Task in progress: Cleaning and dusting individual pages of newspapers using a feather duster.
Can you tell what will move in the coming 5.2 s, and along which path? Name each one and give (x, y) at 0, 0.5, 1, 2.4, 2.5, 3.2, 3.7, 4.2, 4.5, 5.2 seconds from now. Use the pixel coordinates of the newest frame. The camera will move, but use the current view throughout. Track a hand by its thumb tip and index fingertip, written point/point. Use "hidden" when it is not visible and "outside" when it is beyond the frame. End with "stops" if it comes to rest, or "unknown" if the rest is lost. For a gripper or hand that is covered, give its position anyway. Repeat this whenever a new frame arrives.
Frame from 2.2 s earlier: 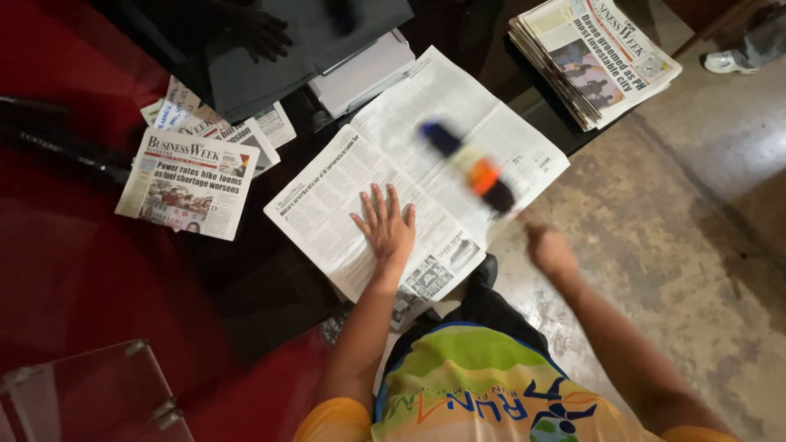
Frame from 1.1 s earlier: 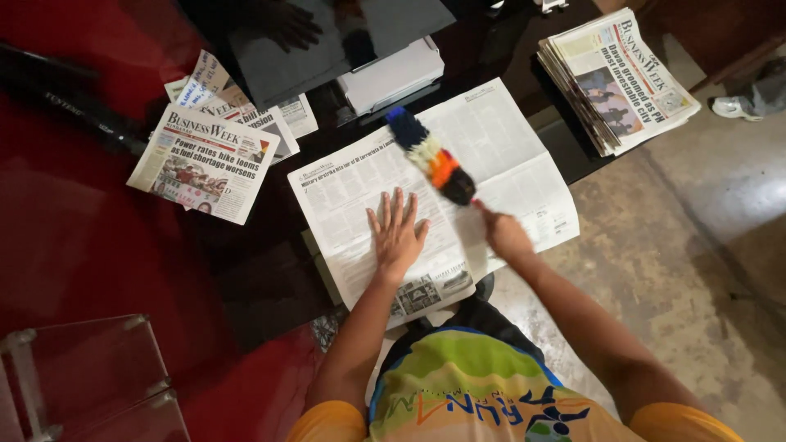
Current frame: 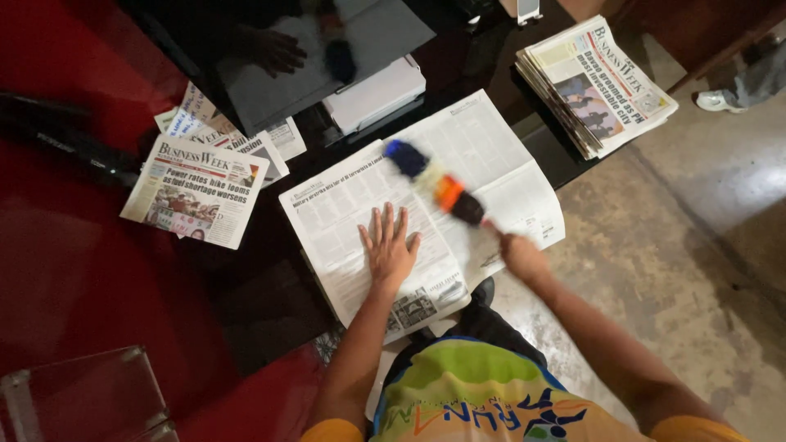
multicolored feather duster: (437, 184) (432, 212) (446, 230) (491, 156) (427, 204) (480, 134) (533, 132) (516, 122) (534, 109) (500, 111)
BusinessWeek newspaper with yellow front-page picture: (424, 211) (424, 211) (424, 211) (424, 211) (424, 211) (424, 211) (424, 211) (424, 211) (437, 214) (437, 246)
left hand: (418, 234)/(402, 207) (417, 236)/(399, 209) (416, 235)/(398, 210) (414, 236)/(395, 211) (414, 236)/(395, 211) (413, 237)/(394, 212) (458, 241)/(462, 216) (540, 267)/(560, 248) (547, 257)/(557, 234) (491, 301)/(488, 300)
right hand: (507, 244)/(490, 221) (509, 263)/(498, 252) (520, 296)/(510, 281) (539, 233)/(534, 225) (508, 248)/(503, 247) (522, 194)/(517, 182) (566, 215)/(564, 204) (562, 200)/(556, 172) (571, 177)/(566, 152) (541, 171)/(540, 153)

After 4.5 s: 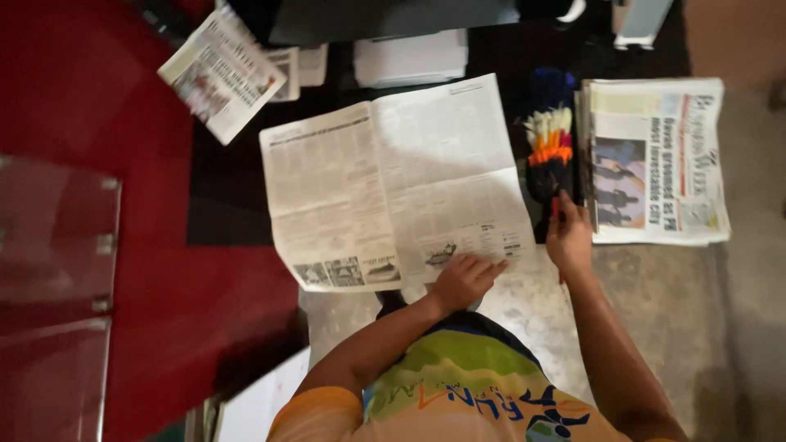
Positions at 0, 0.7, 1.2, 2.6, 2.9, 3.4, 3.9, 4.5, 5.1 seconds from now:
multicolored feather duster: (550, 138) (517, 126) (459, 136) (446, 150) (389, 162) (430, 198) (283, 197) (269, 176) (293, 170)
BusinessWeek newspaper with yellow front-page picture: (391, 190) (360, 212) (301, 208) (363, 195) stops
left hand: (489, 280)/(506, 263) (399, 288)/(398, 285) (275, 310)/(270, 297) (293, 184)/(283, 173) (410, 234)/(412, 229) (406, 260)/(401, 269) (305, 263)/(308, 267) (297, 238)/(298, 236) (311, 217)/(315, 231)
right hand: (556, 219)/(562, 193) (530, 200)/(538, 184) (487, 207)/(492, 186) (479, 222)/(469, 217) (411, 251)/(406, 235) (448, 239)/(442, 228) (449, 233)/(440, 222) (453, 233)/(445, 222) (456, 234)/(446, 223)

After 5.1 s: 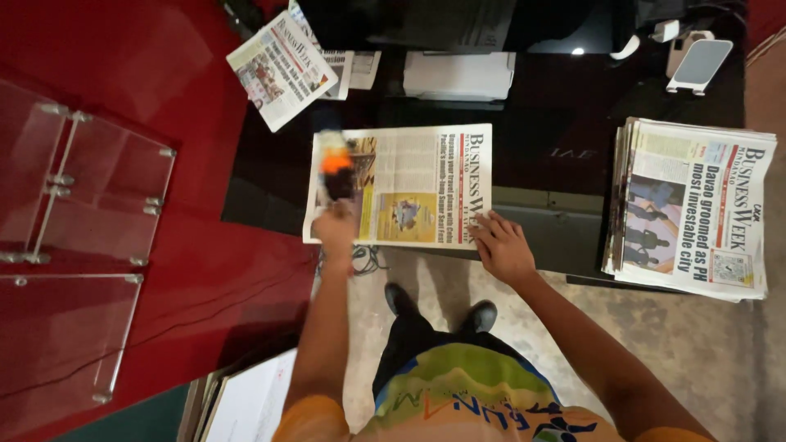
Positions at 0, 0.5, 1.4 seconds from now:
multicolored feather duster: (334, 153) (372, 162) (387, 177)
left hand: (342, 201)/(343, 215) (363, 217)/(361, 223) (412, 260)/(417, 239)
right hand: (480, 242)/(472, 229) (479, 241)/(471, 228) (434, 239)/(429, 217)

